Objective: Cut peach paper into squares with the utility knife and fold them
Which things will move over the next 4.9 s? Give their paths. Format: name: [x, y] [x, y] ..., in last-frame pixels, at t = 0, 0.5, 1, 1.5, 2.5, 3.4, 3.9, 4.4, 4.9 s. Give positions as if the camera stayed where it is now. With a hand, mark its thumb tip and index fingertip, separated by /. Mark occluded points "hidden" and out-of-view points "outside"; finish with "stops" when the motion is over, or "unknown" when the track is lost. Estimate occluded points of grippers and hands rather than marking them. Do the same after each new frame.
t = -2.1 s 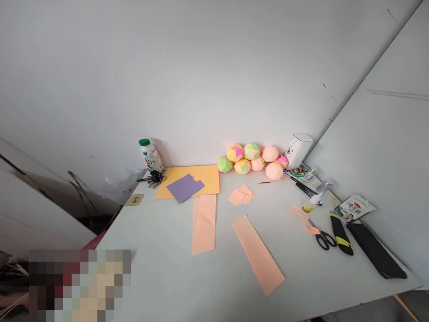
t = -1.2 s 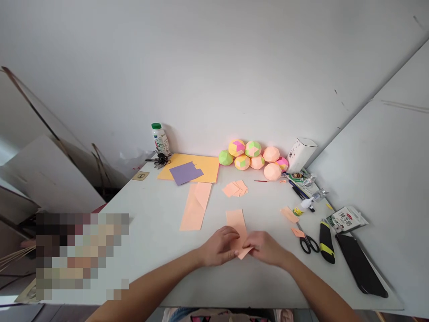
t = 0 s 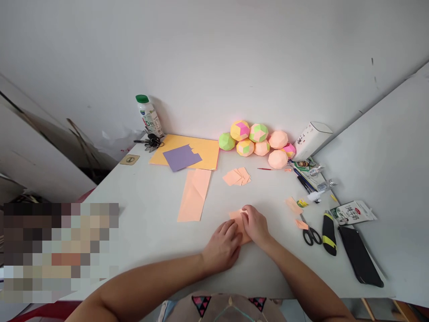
peach paper strip: [239, 225] [242, 229] [242, 232] [242, 234] [242, 235] [241, 240] stops
right hand: [245, 213]/[242, 210] [246, 213]/[242, 214] [249, 220]/[244, 218] [249, 221]/[245, 215] [249, 222]/[245, 212] stops

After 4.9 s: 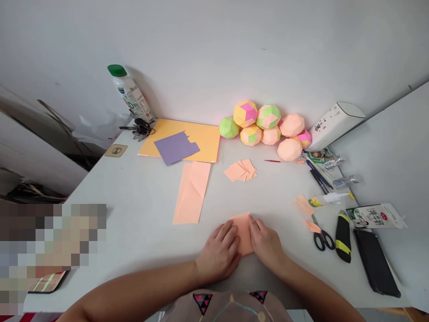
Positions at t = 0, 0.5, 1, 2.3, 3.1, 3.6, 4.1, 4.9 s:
left hand: [238, 252]/[241, 240] [239, 253]/[240, 239] [239, 253]/[240, 240] [239, 253]/[240, 240] [238, 235]/[239, 233] [243, 247]/[240, 235] [244, 253]/[239, 234] [245, 254]/[241, 232]
right hand: [255, 228]/[248, 215] [255, 227]/[248, 214] [255, 227]/[248, 215] [256, 228]/[247, 215] [251, 229]/[248, 217] [248, 236]/[249, 220] [263, 241]/[253, 222] [253, 249]/[248, 224]

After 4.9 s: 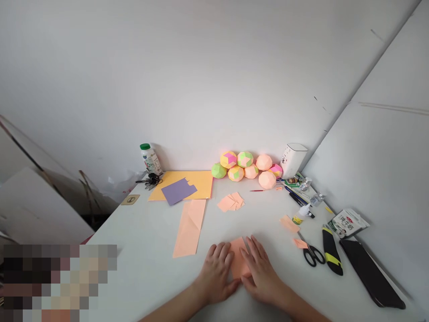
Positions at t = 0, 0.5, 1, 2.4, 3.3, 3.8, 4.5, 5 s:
left hand: [239, 280]/[234, 258] [238, 282]/[233, 258] [237, 282]/[233, 257] [227, 268]/[230, 267] [224, 271]/[226, 274] [222, 276]/[226, 276] [226, 273]/[226, 276] [227, 264]/[222, 269]
right hand: [249, 276]/[240, 248] [252, 279]/[242, 242] [264, 264]/[255, 237] [235, 267]/[234, 272] [245, 267]/[244, 269] [247, 270]/[246, 271] [242, 261]/[244, 266] [242, 264]/[242, 263]

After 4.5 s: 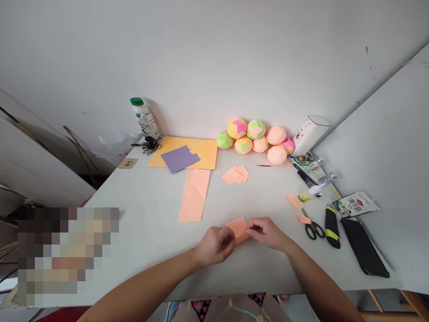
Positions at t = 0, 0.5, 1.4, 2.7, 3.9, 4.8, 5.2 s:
left hand: [233, 240]/[232, 242] [235, 233]/[230, 236] [229, 215]/[227, 217] [229, 237]/[232, 236] [229, 230]/[229, 220] [229, 216]/[226, 208] [226, 225]/[231, 215]
right hand: [248, 231]/[250, 236] [248, 234]/[248, 232] [252, 226]/[241, 226] [244, 223]/[245, 228] [244, 229]/[237, 220] [247, 226]/[239, 225] [245, 237]/[240, 241]

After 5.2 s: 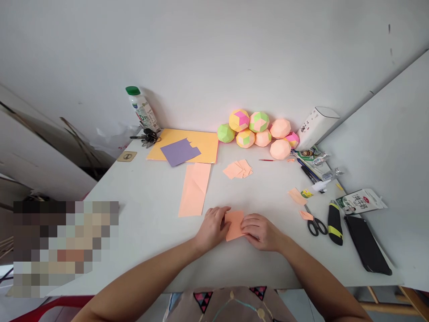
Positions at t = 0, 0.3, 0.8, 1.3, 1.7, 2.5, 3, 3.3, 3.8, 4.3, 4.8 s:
left hand: [227, 221]/[231, 211] [229, 223]/[232, 228] [221, 227]/[230, 226] [222, 227]/[223, 219] [222, 230]/[229, 220] [228, 236]/[233, 228] [229, 240]/[233, 226] [229, 239]/[232, 225] [226, 235]/[232, 225] [227, 239]/[231, 229] [226, 241]/[231, 230]
right hand: [246, 233]/[241, 237] [249, 232]/[245, 237] [244, 221]/[245, 227] [242, 214]/[240, 219] [241, 213]/[240, 221] [239, 212]/[238, 217] [243, 214]/[238, 216] [243, 213]/[237, 216] [242, 213]/[237, 215] [242, 214]/[238, 217] [236, 224]/[237, 207]

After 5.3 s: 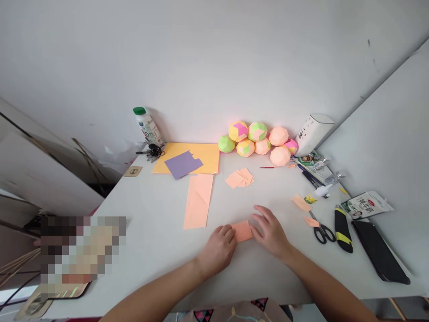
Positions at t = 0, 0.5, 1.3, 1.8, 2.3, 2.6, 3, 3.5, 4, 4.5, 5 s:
peach paper strip: [242, 232] [241, 230] [246, 256] [245, 252] [246, 256] [248, 248] [249, 246] [246, 242] [246, 229] [255, 198] [255, 198]
left hand: [232, 241]/[233, 245] [237, 238]/[236, 243] [235, 253]/[232, 263] [238, 250]/[238, 256] [235, 250]/[239, 253] [239, 250]/[241, 243] [236, 242]/[239, 247] [236, 241]/[238, 247] [232, 233]/[233, 239] [209, 213]/[207, 206] [208, 210]/[201, 207]
right hand: [254, 225]/[250, 217] [246, 236]/[246, 241] [253, 246]/[253, 252] [247, 251]/[245, 256] [251, 250]/[252, 257] [254, 243]/[252, 249] [250, 241]/[245, 230] [245, 240]/[242, 225] [249, 226]/[247, 226] [259, 211]/[266, 196] [256, 218]/[253, 209]

